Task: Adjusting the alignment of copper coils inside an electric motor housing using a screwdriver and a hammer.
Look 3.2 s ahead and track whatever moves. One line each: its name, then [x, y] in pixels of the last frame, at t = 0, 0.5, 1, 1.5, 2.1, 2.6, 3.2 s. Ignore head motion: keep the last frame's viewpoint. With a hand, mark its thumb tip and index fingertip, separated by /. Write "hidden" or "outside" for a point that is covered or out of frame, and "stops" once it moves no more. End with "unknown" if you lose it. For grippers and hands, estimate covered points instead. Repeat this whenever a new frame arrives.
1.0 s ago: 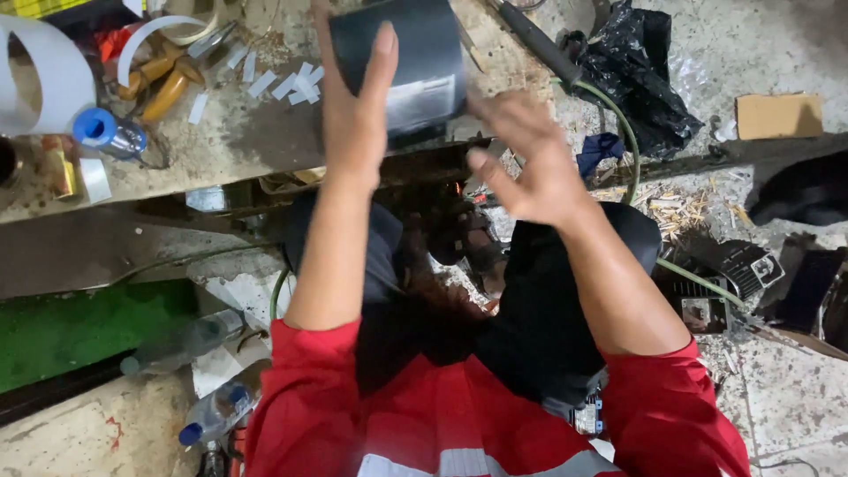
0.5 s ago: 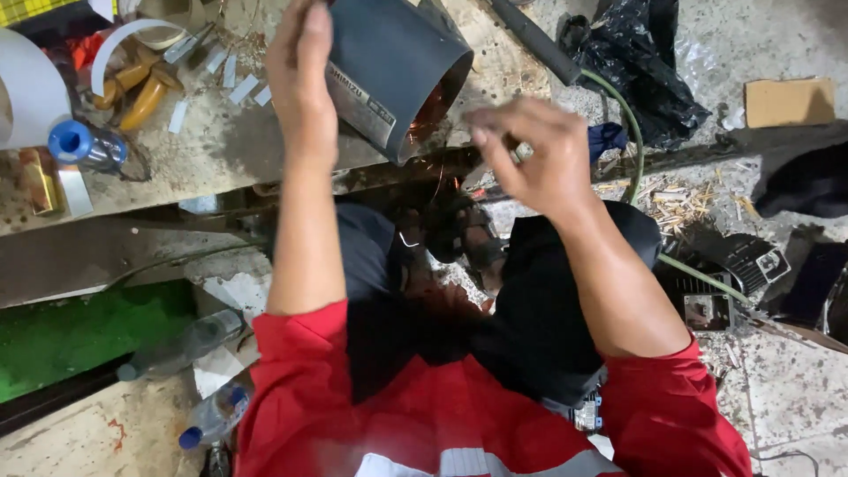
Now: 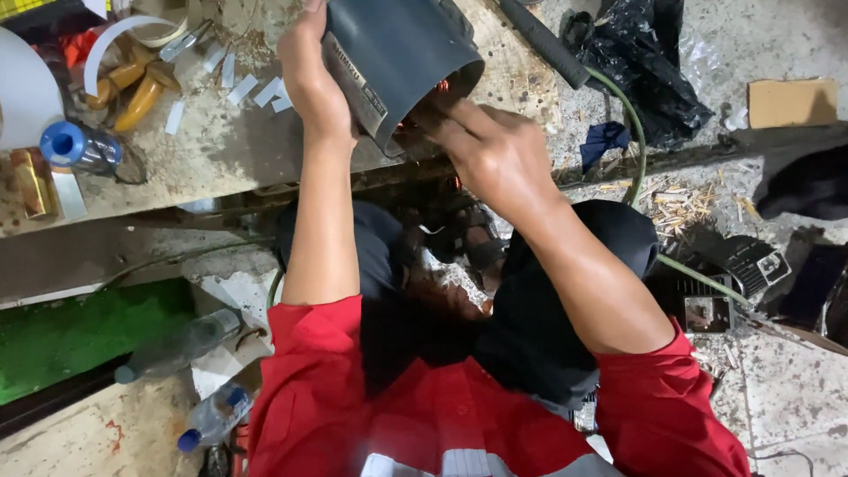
dark grey cylindrical motor housing with copper coils: [400, 66] [402, 64] [403, 68] [408, 75] stops
left hand: [300, 22]/outside [321, 15]/[330, 39] [309, 24]/[329, 23] [412, 111]/[308, 42] [400, 121]/[306, 57] [439, 185]/[421, 149] [440, 196]/[437, 169]
right hand: [458, 118]/[433, 131] [423, 136]/[402, 129] [472, 124]/[479, 122] [432, 119]/[483, 40] [441, 175]/[448, 152] [450, 173]/[454, 162] [456, 152]/[457, 154]

